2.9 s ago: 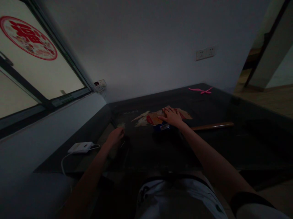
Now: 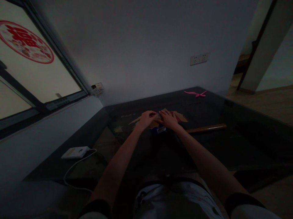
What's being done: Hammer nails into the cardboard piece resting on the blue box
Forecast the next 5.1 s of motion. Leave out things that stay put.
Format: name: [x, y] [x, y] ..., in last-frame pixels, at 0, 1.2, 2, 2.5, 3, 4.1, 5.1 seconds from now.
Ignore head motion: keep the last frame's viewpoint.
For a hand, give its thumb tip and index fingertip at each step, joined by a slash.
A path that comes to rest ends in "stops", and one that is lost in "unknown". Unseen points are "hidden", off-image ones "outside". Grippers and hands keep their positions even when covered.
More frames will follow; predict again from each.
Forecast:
left hand: [155, 116]/[156, 115] [159, 111]/[158, 111] [114, 139]/[112, 144] [111, 139]/[111, 141] [117, 138]/[118, 134] [121, 141]/[124, 136] [119, 134]/[119, 134]

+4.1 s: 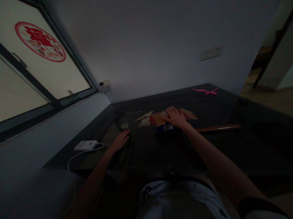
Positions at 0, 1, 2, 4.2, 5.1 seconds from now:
brown cardboard piece with red tape: [170, 117] [170, 117] [170, 117] [174, 112] [174, 109]
left hand: [128, 137]/[130, 132] [126, 130]/[126, 130] [128, 135]/[130, 131] [171, 122]/[172, 105] unknown
right hand: [162, 116]/[166, 109] [163, 116]/[167, 109] [162, 117]/[167, 109] [221, 132]/[213, 124] [188, 100]/[186, 99]

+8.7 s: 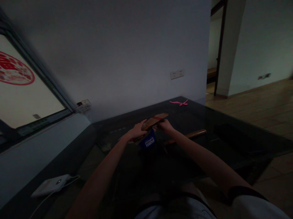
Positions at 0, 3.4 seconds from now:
brown cardboard piece with red tape: [151, 123] [108, 132]
blue plastic box: [147, 141] [108, 144]
wooden-handled hammer: [186, 136] [135, 148]
left hand: [147, 132]/[147, 119] [112, 140]/[108, 133]
right hand: [155, 124]/[154, 121] [142, 158]/[138, 150]

